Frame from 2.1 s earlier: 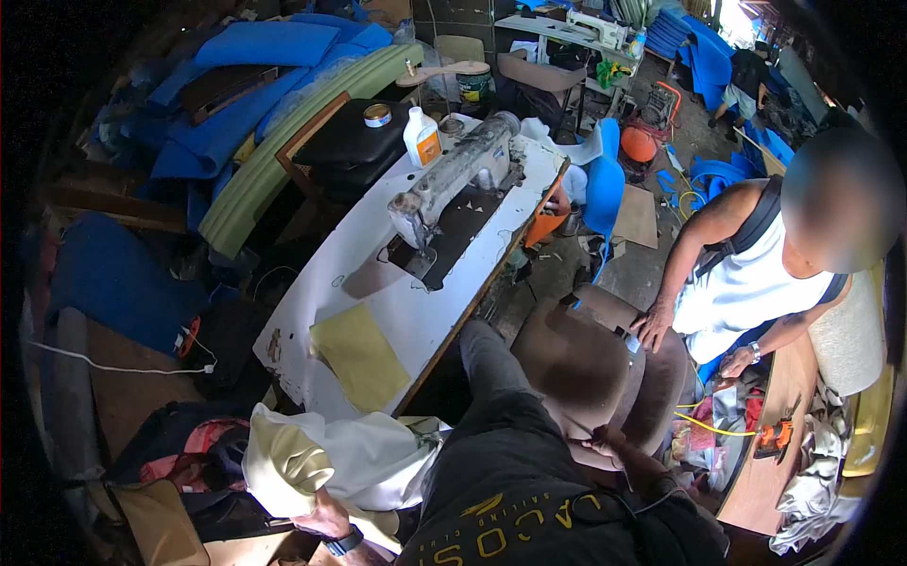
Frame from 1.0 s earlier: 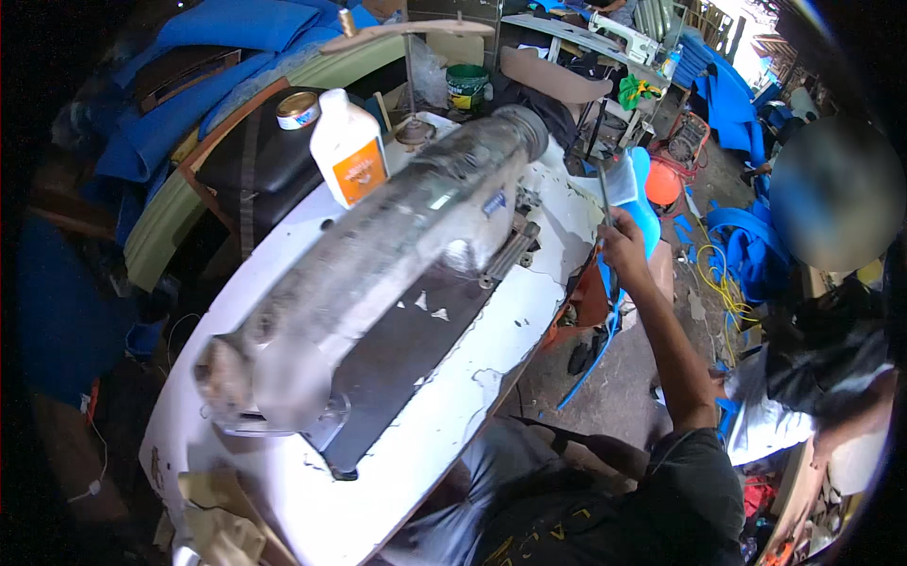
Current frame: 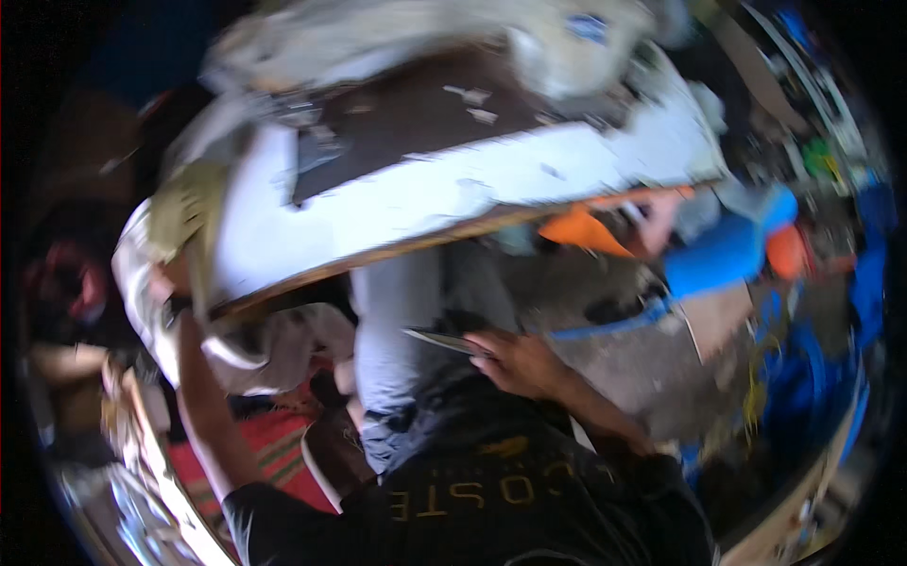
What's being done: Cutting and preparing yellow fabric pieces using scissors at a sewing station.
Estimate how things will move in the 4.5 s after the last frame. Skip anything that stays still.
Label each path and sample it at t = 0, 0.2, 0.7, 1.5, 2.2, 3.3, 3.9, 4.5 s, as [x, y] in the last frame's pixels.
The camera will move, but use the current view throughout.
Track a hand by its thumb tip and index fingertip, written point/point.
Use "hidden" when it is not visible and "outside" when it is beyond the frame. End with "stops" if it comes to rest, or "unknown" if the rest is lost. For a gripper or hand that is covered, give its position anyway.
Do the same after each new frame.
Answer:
large sewn yellow fabric cover: [177, 248] [171, 278] [143, 364] [311, 357] [292, 343] [292, 343] [337, 346] [246, 425]
small yellow fabric panel: [213, 212] [213, 212] [213, 212] [213, 212] [210, 227] [326, 358] [312, 345] [287, 358]
large metal scissors: [456, 344] [463, 338] [467, 341] [464, 328] [467, 326] hidden hidden [389, 338]
left hand: [180, 243]/[163, 242] [186, 249]/[172, 249] [134, 397]/[126, 392] [363, 407]/[350, 400] [201, 262]/[190, 266] [306, 351]/[296, 330] [327, 351]/[318, 343] [199, 449]/[200, 447]
right hand: [479, 362]/[473, 337] [487, 353]/[482, 331] [479, 349]/[484, 336] [472, 344]/[489, 321] [480, 345]/[483, 326] [371, 318]/[361, 289] [387, 338]/[381, 317] [315, 371]/[306, 353]

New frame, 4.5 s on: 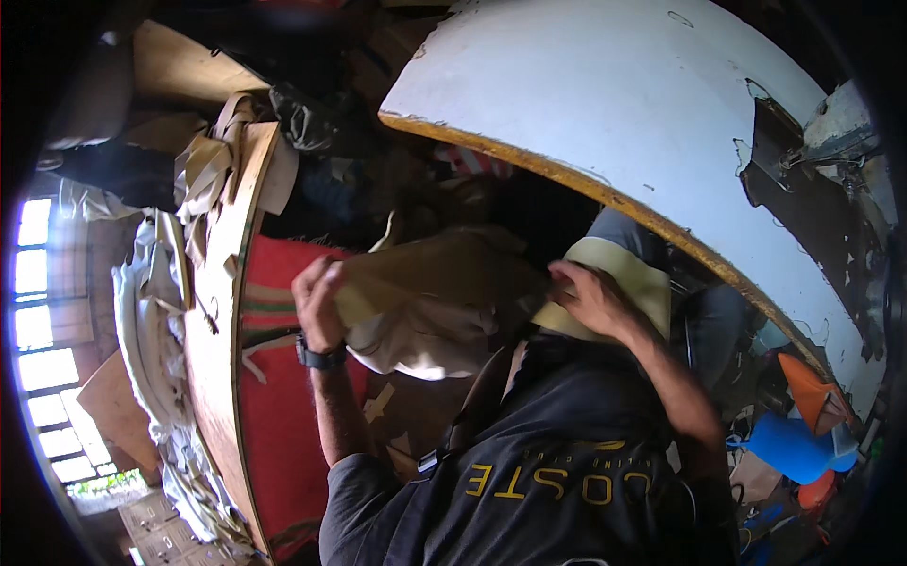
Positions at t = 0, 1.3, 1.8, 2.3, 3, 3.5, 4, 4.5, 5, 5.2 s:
large sewn yellow fabric cover: [432, 297] [436, 333] [506, 324] [426, 322] [660, 167] [650, 193] [663, 174] [622, 211] [633, 246] [645, 242]
left hand: [328, 275]/[330, 274] [306, 366]/[308, 362] [541, 267]/[530, 264] [315, 263]/[319, 247] unknown
right hand: [553, 297]/[554, 270] [472, 371]/[473, 368] [502, 413]/[506, 408] [527, 388]/[548, 378] [791, 381]/[788, 381] [791, 281]/[789, 291] [787, 297]/[790, 300] [764, 317]/[770, 317] [753, 305]/[767, 303] [760, 296]/[768, 292]

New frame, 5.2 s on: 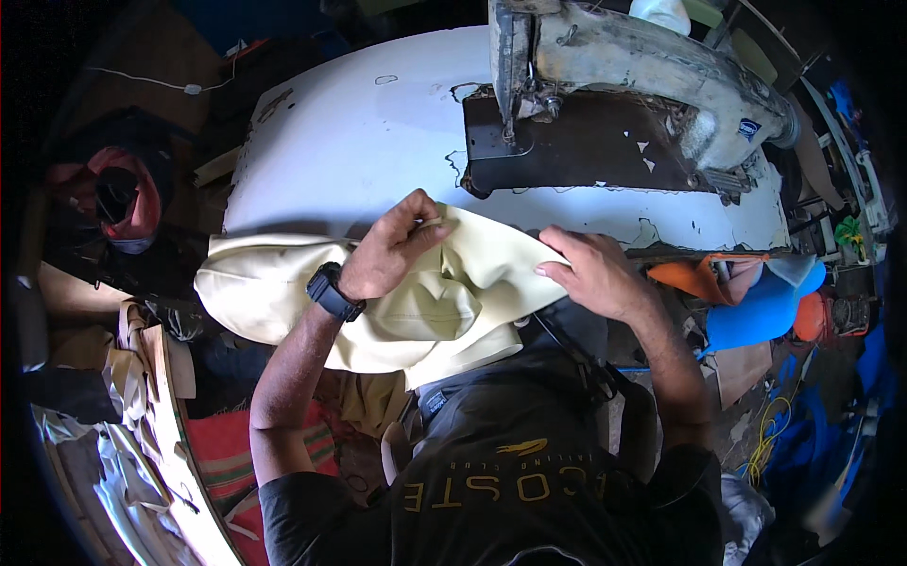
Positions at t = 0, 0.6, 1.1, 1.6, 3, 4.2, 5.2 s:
large sewn yellow fabric cover: [390, 300] [424, 258] [402, 270] [403, 271] [422, 251] stops
large metal scissors: [574, 357] [574, 357] [569, 349] [577, 354] [629, 244] stops
left hand: [443, 230]/[433, 229] [419, 192]/[400, 177] [434, 196]/[399, 184] [438, 196]/[403, 186] [428, 206]/[398, 197] stops
right hand: [543, 259]/[551, 249] [567, 212]/[567, 196] [583, 382]/[588, 357] [588, 378]/[590, 355] [662, 307]/[681, 267] [652, 306]/[676, 264] [652, 309]/[676, 272]

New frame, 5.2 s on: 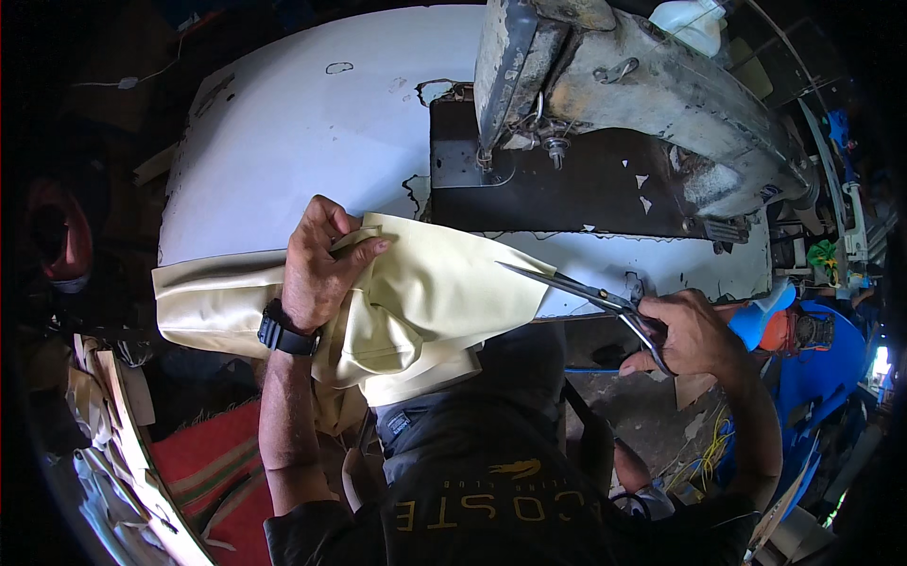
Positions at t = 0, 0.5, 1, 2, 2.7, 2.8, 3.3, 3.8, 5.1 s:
large sewn yellow fabric cover: [371, 297] [368, 301] [363, 304] [344, 316] [331, 325] [333, 324] [331, 328] [329, 332] [311, 342]
large metal scissors: [602, 296] [594, 288] [585, 281] [538, 267] [511, 255] [504, 254] [505, 246] [488, 244] [542, 279]
left hand: [382, 243]/[346, 232] [382, 244]/[344, 231] [383, 245]/[344, 232] [392, 247]/[351, 233] [394, 250]/[353, 223] [395, 251]/[360, 202] [399, 254]/[350, 161] [402, 257]/[355, 158] [178, 309]/[167, 305]
right hand: [624, 374]/[656, 332] [622, 362]/[654, 324] [614, 346]/[644, 312] [571, 337]/[604, 292] [548, 324]/[566, 278] [543, 324]/[561, 273] [543, 303]/[572, 268] [535, 310]/[568, 271] [541, 339]/[544, 312]

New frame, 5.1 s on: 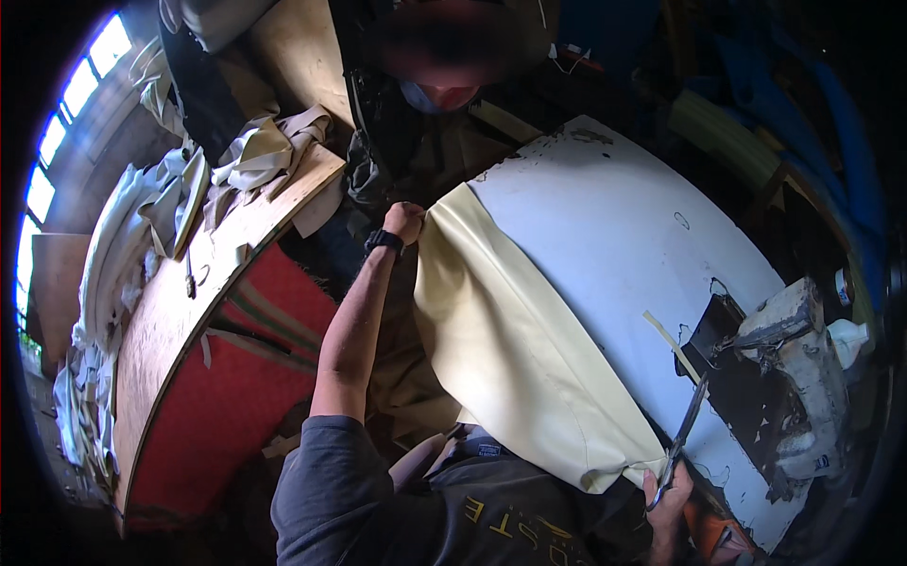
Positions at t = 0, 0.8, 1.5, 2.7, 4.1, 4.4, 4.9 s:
large sewn yellow fabric cover: [517, 347] [516, 409] [515, 427] [581, 372] [586, 354] stops
large metal scissors: [680, 439] [643, 467] [550, 445] [664, 424] [652, 414] [653, 414] [654, 393]
left hand: [418, 212]/[411, 199] [503, 476]/[510, 464] [556, 392]/[574, 369] [607, 288]/[597, 278] [597, 275]/[589, 269] stops
right hand: [648, 474]/[662, 460] [617, 491]/[633, 480] [540, 475]/[558, 469] [618, 456]/[635, 461] [627, 473]/[656, 467] [632, 469]/[653, 471] [634, 449]/[660, 461]

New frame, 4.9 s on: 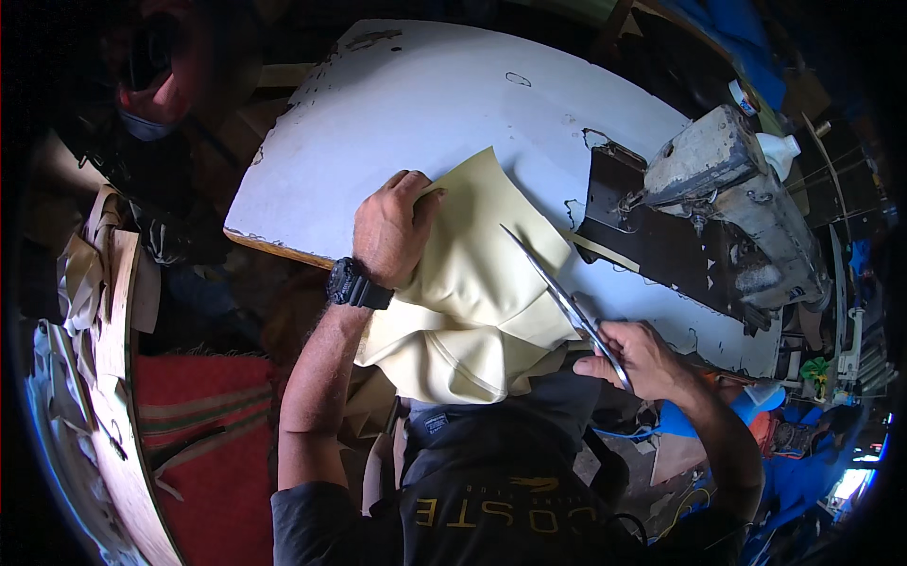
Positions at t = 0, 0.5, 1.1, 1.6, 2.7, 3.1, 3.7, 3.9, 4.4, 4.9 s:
large sewn yellow fabric cover: [465, 290] [460, 289] [458, 293] [456, 293] [466, 301] [466, 325] [392, 362] [357, 364] [415, 377] [389, 395]
large metal scissors: [570, 304] [566, 294] [550, 272] [544, 265] [685, 310] [701, 282] [707, 294] stops
wide yellow fabric strip: hidden hidden [530, 219] [530, 219] [530, 219] [530, 219] [512, 377] hidden hidden hidden
left hand: [438, 196]/[425, 194] [438, 197]/[426, 198] [435, 195]/[430, 194] [434, 194]/[431, 194] [421, 182]/[419, 180] [372, 208]/[376, 209] [187, 274]/[206, 272] [133, 299]/[142, 280] [301, 427]/[268, 382] [321, 466]/[304, 441]
right hand: [577, 370]/[613, 364] [572, 358]/[601, 356] [554, 329]/[585, 335] [545, 316]/[578, 327] [675, 362]/[702, 355] [693, 320]/[702, 305] [540, 425]/[554, 407] [516, 393]/[520, 377] [366, 442]/[365, 434] [492, 364]/[493, 358]

